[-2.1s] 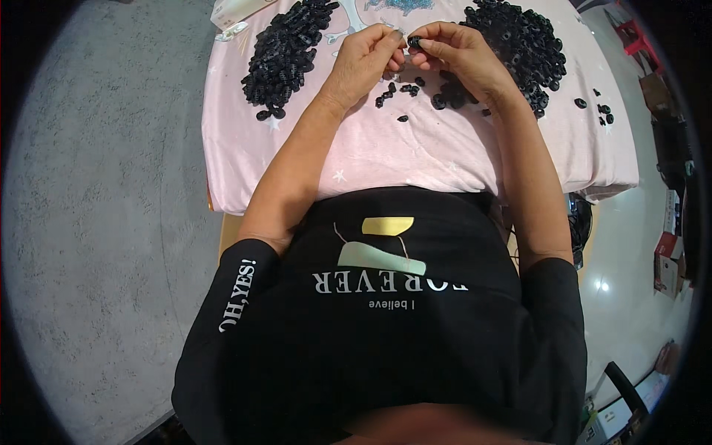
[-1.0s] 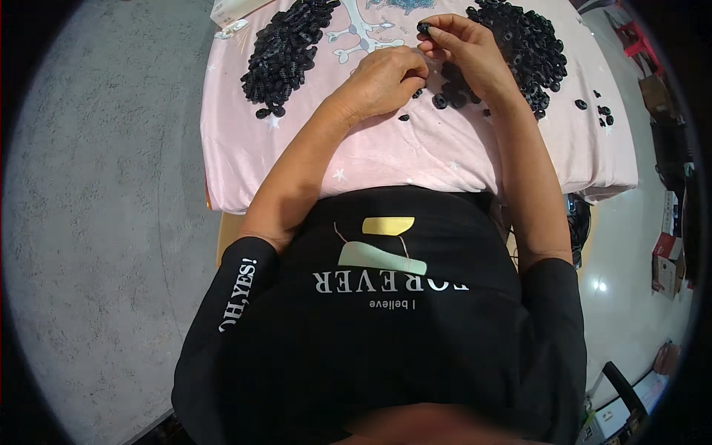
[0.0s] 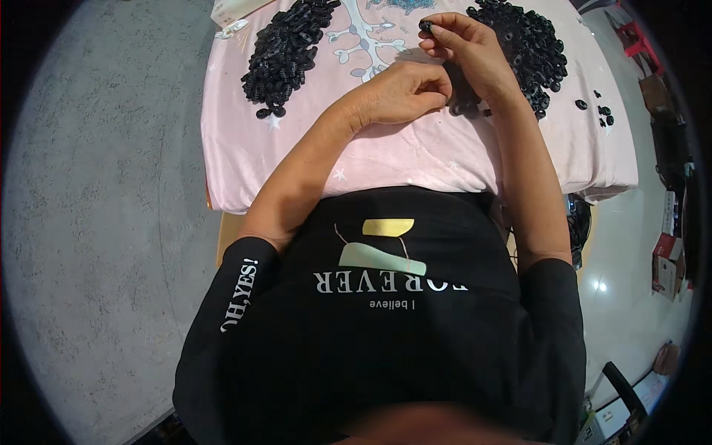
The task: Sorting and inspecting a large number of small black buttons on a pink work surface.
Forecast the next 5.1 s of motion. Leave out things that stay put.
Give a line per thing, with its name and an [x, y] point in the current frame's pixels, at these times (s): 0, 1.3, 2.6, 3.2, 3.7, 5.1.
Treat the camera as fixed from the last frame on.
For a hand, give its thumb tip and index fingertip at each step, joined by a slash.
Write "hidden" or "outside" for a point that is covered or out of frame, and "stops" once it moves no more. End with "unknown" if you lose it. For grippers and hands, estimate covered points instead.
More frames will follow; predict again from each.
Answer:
black oval button: [426, 26] [412, 41] stops
left hand: [441, 101]/[444, 100] [405, 57]/[408, 55] [399, 47]/[403, 46] stops
right hand: [434, 29]/[425, 22] [418, 41]/[409, 37] stops

